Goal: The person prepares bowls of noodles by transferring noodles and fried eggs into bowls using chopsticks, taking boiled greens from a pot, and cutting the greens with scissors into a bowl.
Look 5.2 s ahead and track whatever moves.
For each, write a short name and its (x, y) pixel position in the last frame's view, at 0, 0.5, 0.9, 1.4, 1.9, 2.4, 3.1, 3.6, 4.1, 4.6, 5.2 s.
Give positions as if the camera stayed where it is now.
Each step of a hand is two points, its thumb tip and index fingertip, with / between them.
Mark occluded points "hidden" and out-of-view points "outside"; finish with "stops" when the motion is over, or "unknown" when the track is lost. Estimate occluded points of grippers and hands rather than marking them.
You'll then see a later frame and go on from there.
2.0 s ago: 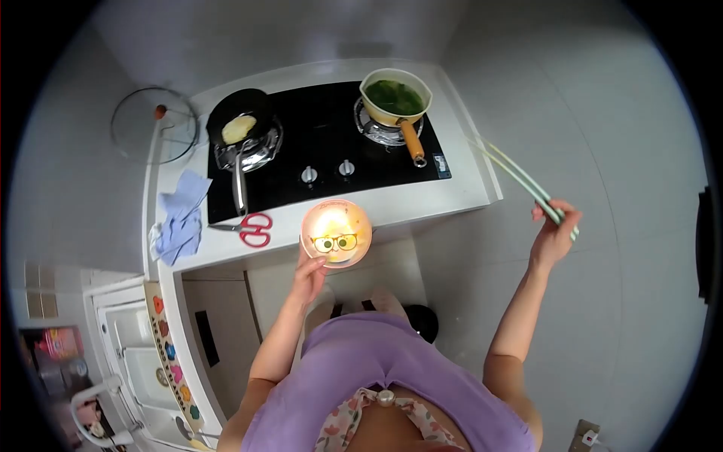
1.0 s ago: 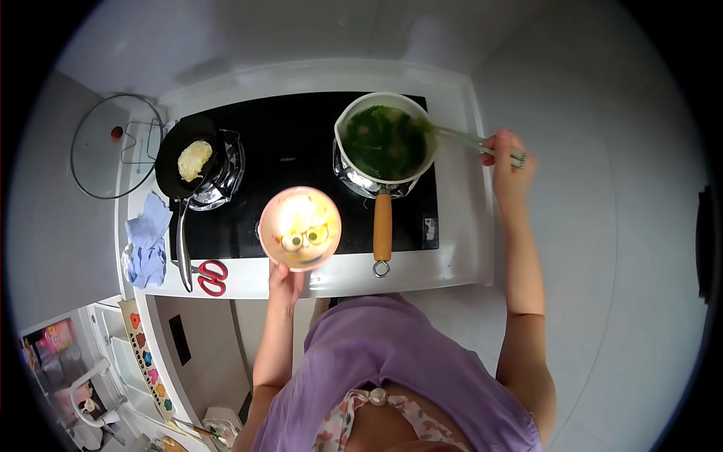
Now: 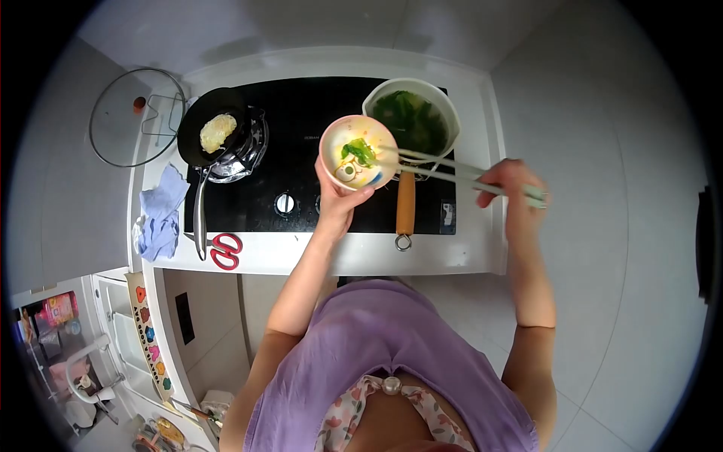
pink cartoon bowl: (358, 153) (301, 179) (298, 189) (296, 190) (304, 188) (311, 185) (362, 158) (306, 187) (286, 202) (287, 217) (282, 224)
pair of long mint-green chopsticks: (463, 175) (479, 122) (447, 114) (474, 115) (451, 120) (466, 107) (455, 132) (477, 134) (486, 106) (463, 117) (491, 111)
portion of boiled leafy greens: (358, 151) (315, 175) (314, 185) (311, 185) (318, 183) (325, 180) (367, 160) (317, 186) (301, 198) (300, 214) (296, 221)
left hand: (373, 191)/(334, 147) (296, 218)/(294, 181) (291, 228)/(291, 193) (290, 229)/(290, 194) unknown
right hand: (508, 168)/(490, 180) (502, 102)/(490, 115) (455, 103)/(452, 113) (505, 93)/(494, 108) (478, 98)/(465, 112) (514, 99)/(499, 105) (505, 101)/(486, 124) (500, 116)/(492, 130) (518, 91)/(502, 103) (472, 102)/(467, 115) (518, 98)/(503, 109)

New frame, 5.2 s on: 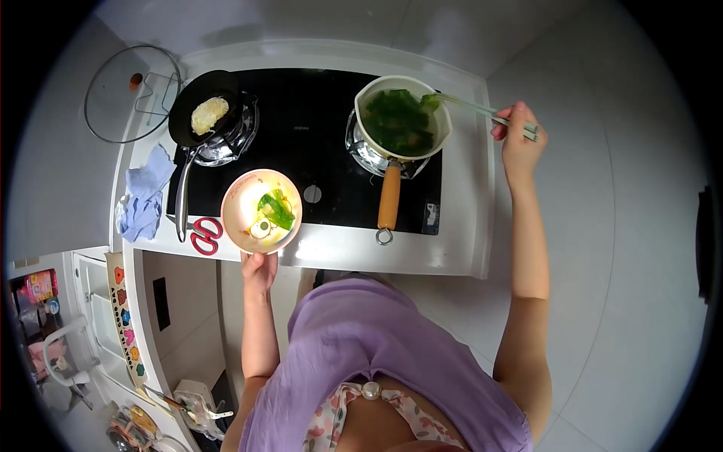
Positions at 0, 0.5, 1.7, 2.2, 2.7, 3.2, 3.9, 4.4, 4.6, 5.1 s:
pink cartoon bowl: (265, 210) (261, 215) (289, 202) (295, 203) (299, 199) (303, 195) (317, 188) (321, 187) (320, 187) (280, 199)
pair of long mint-green chopsticks: (486, 113) (461, 131) (473, 117) (477, 122) (478, 124) (489, 126) (405, 199) (412, 203) (405, 201) (511, 151)
portion of boiled leafy greens: (279, 207) (275, 213) (299, 202) (302, 201) (306, 198) (309, 195) (321, 187) (323, 186) (322, 184) (289, 194)
right hand: (514, 103)/(498, 113) (490, 119)/(481, 134) (525, 106)/(505, 115) (531, 113)/(511, 120) (531, 117)/(509, 123) (551, 125)/(529, 130) (464, 169)/(440, 195) (469, 179)/(443, 204) (457, 180)/(434, 205) (555, 141)/(533, 150)

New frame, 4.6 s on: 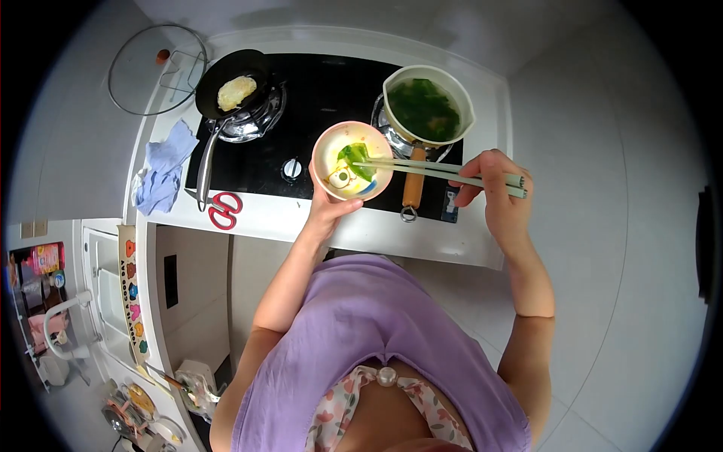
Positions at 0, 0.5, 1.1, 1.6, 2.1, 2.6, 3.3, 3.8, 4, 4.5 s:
pink cartoon bowl: (352, 162) (312, 170) (296, 180) (293, 174) (289, 177) (296, 171) (317, 168) (330, 167) (324, 188) (242, 282)
pair of long mint-green chopsticks: (442, 171) (532, 139) (465, 111) (505, 116) (460, 104) (489, 114) (502, 113) (439, 123) (395, 153) (262, 209)
portion of boiled leafy greens: (355, 159) (322, 167) (309, 173) (307, 167) (301, 170) (309, 165) (324, 166) (337, 166) (326, 191) (249, 279)
left hand: (361, 204)/(329, 153) (319, 211)/(304, 170) (303, 220)/(290, 181) (301, 212)/(287, 177) (297, 215)/(282, 180) (303, 211)/(289, 175) (328, 213)/(301, 165) (341, 211)/(304, 159) (338, 232)/(298, 183) (253, 330)/(237, 274)
right hand: (490, 154)/(467, 177) (570, 132)/(551, 139) (480, 98)/(471, 111) (531, 106)/(518, 117) (490, 92)/(476, 103) (538, 121)/(521, 123) (552, 120)/(533, 122) (510, 75)/(492, 101) (440, 98)/(430, 132) (347, 198)/(334, 202)

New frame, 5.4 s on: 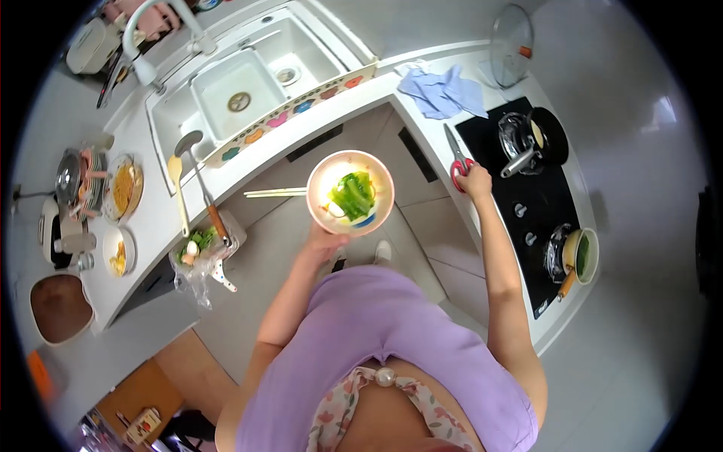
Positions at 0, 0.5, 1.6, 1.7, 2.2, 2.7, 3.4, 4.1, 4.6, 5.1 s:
pink cartoon bowl: (350, 193) (365, 174) (369, 173) (369, 173) (370, 180) (372, 184) stops
pair of long mint-green chopsticks: (303, 191) (318, 189) (322, 191) (322, 191) (322, 192) (323, 194) stops
red-handled kitchen scissors: (459, 159) (429, 184) (406, 171) (406, 172) (407, 180) (408, 173) (411, 185) (412, 194) (412, 202) (429, 192)
portion of boiled leafy greens: (354, 194) (359, 173) (363, 177) (363, 179) (369, 190) (377, 189) (369, 191) (370, 194) (376, 196) (378, 194)
left hand: (347, 240)/(339, 191) (382, 215)/(345, 166) (392, 212)/(342, 161) (391, 213)/(345, 163) (387, 218)/(349, 166) (387, 224)/(350, 170) (388, 227)/(346, 170) stops
right hand: (460, 176)/(471, 172) (442, 229)/(456, 170) (423, 207)/(426, 148) (426, 193)/(425, 150) (434, 186)/(435, 180) (431, 174)/(432, 161) (438, 194)/(443, 184) (436, 208)/(442, 196) (428, 221)/(441, 200) (454, 195)/(454, 175)

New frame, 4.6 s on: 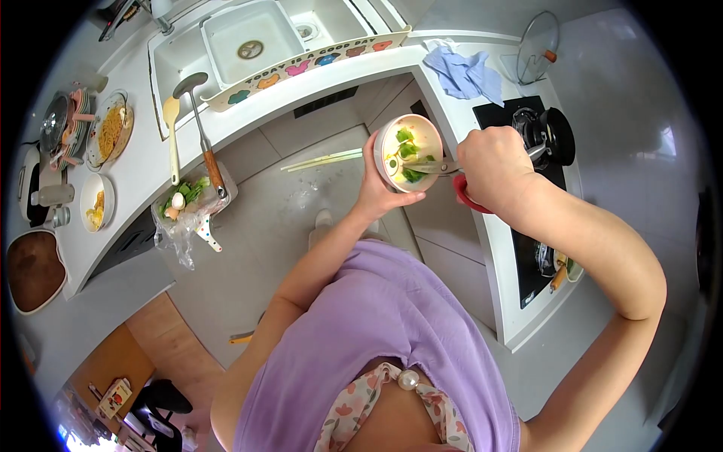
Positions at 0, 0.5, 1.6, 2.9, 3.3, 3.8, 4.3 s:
pair of long mint-green chopsticks: (355, 154) (355, 149) (358, 143) (359, 140) (358, 138) (357, 141) (354, 145)
red-handled kitchen scissors: (453, 167) (474, 159) (470, 149) (463, 148) (462, 140) (466, 155) (487, 175)
left hand: (423, 194)/(382, 131) (422, 192)/(384, 127) (420, 190)/(387, 125) (418, 190)/(395, 128) (410, 190)/(392, 132) (410, 196)/(394, 133) (409, 200)/(389, 139)
right hand: (468, 188)/(485, 170) (501, 166)/(502, 148) (494, 144)/(499, 139) (495, 142)/(496, 147) (492, 132)/(494, 133) (497, 149)/(499, 149) (521, 178)/(523, 171)

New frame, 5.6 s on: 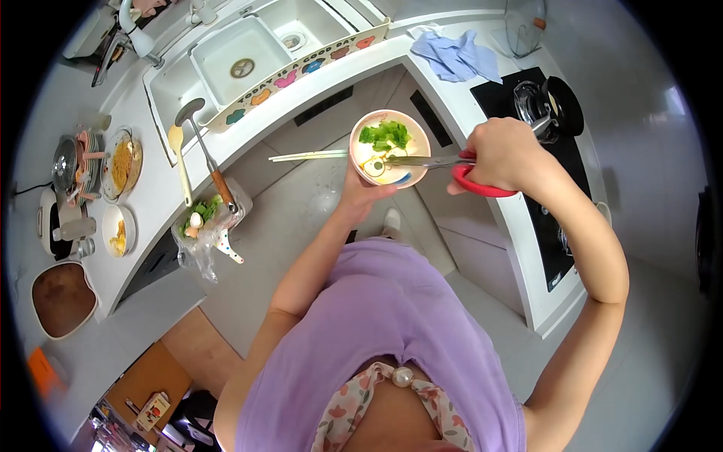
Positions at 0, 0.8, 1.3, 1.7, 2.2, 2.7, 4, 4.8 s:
pink cartoon bowl: (390, 149) (416, 162) (471, 186) (492, 181) (490, 181) (516, 211) (388, 220) (167, 221)
pair of long mint-green chopsticks: (340, 154) (373, 151) (438, 166) (465, 163) (470, 161) (497, 185) (525, 261) (174, 253)
red-handled kitchen scissors: (452, 162) (498, 211) (531, 248) (546, 279) (546, 309) (552, 293) hidden hidden
portion of boiled leafy greens: (385, 136) (420, 148) (479, 172) (502, 174) (501, 176) (526, 201) (368, 207) (154, 225)
left hand: (396, 189)/(375, 141) (408, 198)/(403, 153) (464, 224)/(460, 177) (481, 206)/(480, 173) (481, 207)/(479, 172) (507, 239)/(505, 199) (423, 266)/(366, 215) (174, 261)/(155, 209)
right hand: (458, 188)/(484, 160) (500, 233)/(523, 236) (548, 241)/(526, 277) (566, 285)/(534, 305) (542, 308)/(538, 319) (546, 295)/(546, 304) (577, 291)/(557, 266) (197, 316)/(207, 264)

